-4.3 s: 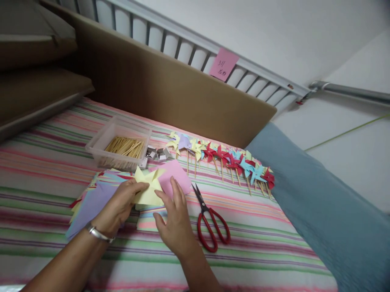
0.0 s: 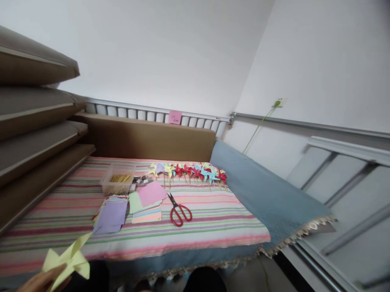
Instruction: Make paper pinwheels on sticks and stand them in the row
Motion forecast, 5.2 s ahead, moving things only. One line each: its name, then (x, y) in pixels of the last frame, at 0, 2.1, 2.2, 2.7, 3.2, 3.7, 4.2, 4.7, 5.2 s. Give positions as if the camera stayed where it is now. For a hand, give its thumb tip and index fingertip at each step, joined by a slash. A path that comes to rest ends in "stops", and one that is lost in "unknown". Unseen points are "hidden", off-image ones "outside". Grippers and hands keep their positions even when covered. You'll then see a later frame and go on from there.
yellow paper pinwheel: hidden (129, 235) (123, 240) (94, 240) (82, 192) (97, 181) (100, 183) stops

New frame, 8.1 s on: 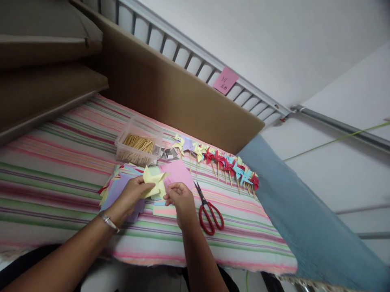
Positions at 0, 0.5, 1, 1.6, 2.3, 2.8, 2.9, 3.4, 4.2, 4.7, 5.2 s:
right hand: (168, 189)/(169, 188) (162, 186)/(158, 189) (157, 182)/(154, 184) (164, 185)/(157, 182) (179, 186)/(174, 184) (178, 186)/(174, 184) (178, 185)/(174, 185) (179, 187)/(173, 185) (177, 187)/(174, 189) (161, 190)/(159, 189) (162, 189)/(160, 190)

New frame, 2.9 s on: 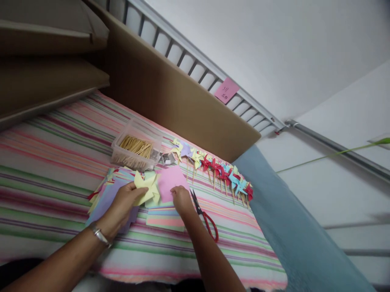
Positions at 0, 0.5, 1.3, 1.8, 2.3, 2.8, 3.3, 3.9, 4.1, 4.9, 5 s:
yellow paper pinwheel: (147, 188) (148, 188) (149, 189) (153, 190) (152, 193) (153, 195) (154, 195) (154, 198) (155, 197) (166, 211) (167, 211)
left hand: (151, 188)/(150, 186) (152, 188)/(150, 186) (153, 190)/(151, 190) (156, 193)/(157, 188) (157, 194)/(160, 189) (159, 195)/(161, 192) (159, 196)/(159, 193) (160, 197)/(161, 194) (161, 198)/(162, 193) (161, 213)/(163, 214) (160, 215)/(163, 218)
right hand: (174, 193)/(170, 192) (175, 194)/(169, 193) (174, 196)/(170, 197) (157, 199)/(155, 198) (158, 198)/(156, 199) (159, 197)/(159, 197) (158, 197)/(159, 197) (160, 198)/(161, 198) (159, 197)/(163, 196) (145, 149)/(141, 148) (133, 148)/(132, 147)

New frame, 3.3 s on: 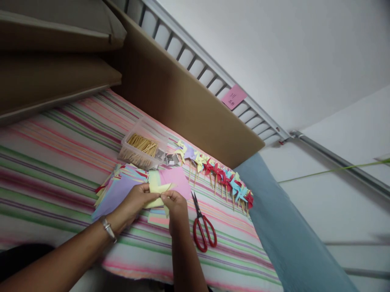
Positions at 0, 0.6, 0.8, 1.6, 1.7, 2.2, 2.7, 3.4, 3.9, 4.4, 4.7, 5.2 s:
yellow paper pinwheel: (158, 194) (158, 196) (159, 195) (168, 210) (169, 210) (168, 208) (161, 194) (159, 201) (154, 193) (150, 180) (151, 182) (163, 207)
wooden stick: hidden hidden hidden hidden hidden hidden (183, 173) (190, 199) (181, 192) (169, 199) (168, 198) (165, 196)
left hand: (163, 195)/(163, 192) (164, 196)/(165, 193) (165, 197)/(166, 192) (163, 212)/(166, 213) (163, 214)/(165, 216) (170, 212)/(165, 215) (166, 195)/(165, 194) (162, 201)/(161, 199) (156, 193)/(155, 191) (154, 181)/(156, 175) (155, 184)/(158, 177) (162, 205)/(163, 206)
right hand: (162, 196)/(163, 196) (164, 196)/(165, 197) (163, 196)/(167, 195) (152, 148)/(149, 146) (140, 146)/(140, 145) (139, 145)/(139, 144) (196, 157)/(192, 157) (189, 183)/(186, 181) (185, 183)/(188, 183) (176, 203)/(170, 197) (168, 203)/(165, 204) (167, 193)/(166, 193)

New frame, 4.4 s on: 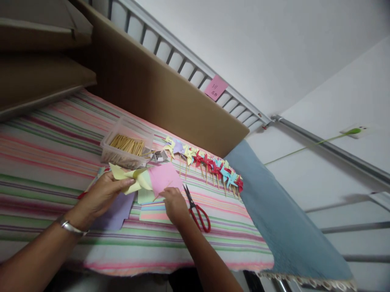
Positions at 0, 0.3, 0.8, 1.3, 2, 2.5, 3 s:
yellow paper pinwheel: (132, 178) (133, 181) (149, 203) (141, 200) (137, 196) stops
wooden stick: (160, 195) (157, 194) (151, 192) (144, 188) stops
left hand: (136, 179)/(139, 173) (138, 182)/(141, 174) (147, 201)/(148, 202) (134, 193)/(140, 193) (133, 189)/(136, 191) stops
right hand: (166, 198)/(160, 193) (159, 199)/(156, 200) (152, 189)/(152, 189) (143, 192)/(145, 189) (140, 189)/(141, 188) stops

